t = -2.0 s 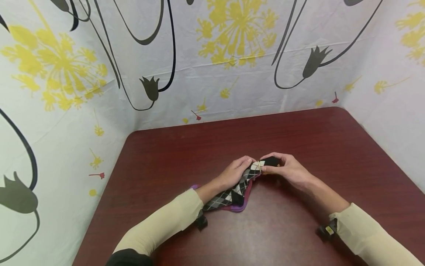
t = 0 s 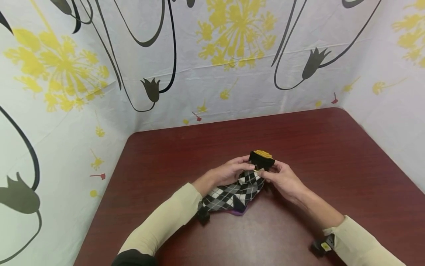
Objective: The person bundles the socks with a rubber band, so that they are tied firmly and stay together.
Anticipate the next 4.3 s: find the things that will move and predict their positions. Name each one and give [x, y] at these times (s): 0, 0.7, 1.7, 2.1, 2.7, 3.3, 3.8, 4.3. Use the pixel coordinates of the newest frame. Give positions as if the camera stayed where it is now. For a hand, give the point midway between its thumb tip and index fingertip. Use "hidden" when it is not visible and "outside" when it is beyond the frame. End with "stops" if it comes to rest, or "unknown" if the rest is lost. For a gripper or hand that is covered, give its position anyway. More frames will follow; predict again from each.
bundle of argyle and colored socks: [242, 189] [242, 189] [243, 192] [243, 190] [244, 190] [243, 191] [244, 184] [241, 177]
yellow rubber band: [257, 171] [255, 167] [258, 165] [259, 165] [261, 166] [263, 171] [266, 163] [272, 157]
left hand: [260, 163] [260, 165] [261, 165] [257, 162] [259, 163] [261, 187] [249, 186] [223, 186]
right hand: [261, 166] [259, 166] [262, 167] [265, 164] [269, 158] [269, 161] [276, 156] [283, 150]

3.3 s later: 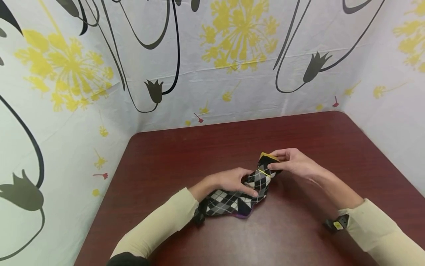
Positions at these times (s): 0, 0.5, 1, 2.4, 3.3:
bundle of argyle and colored socks: [244, 192] [246, 185] [243, 178] [240, 158] [239, 158]
yellow rubber band: [264, 173] [267, 165] [273, 159] [270, 150] [268, 150]
left hand: [262, 188] [250, 187] [224, 187] [208, 155] [204, 152]
right hand: [271, 163] [277, 158] [284, 152] [282, 143] [282, 143]

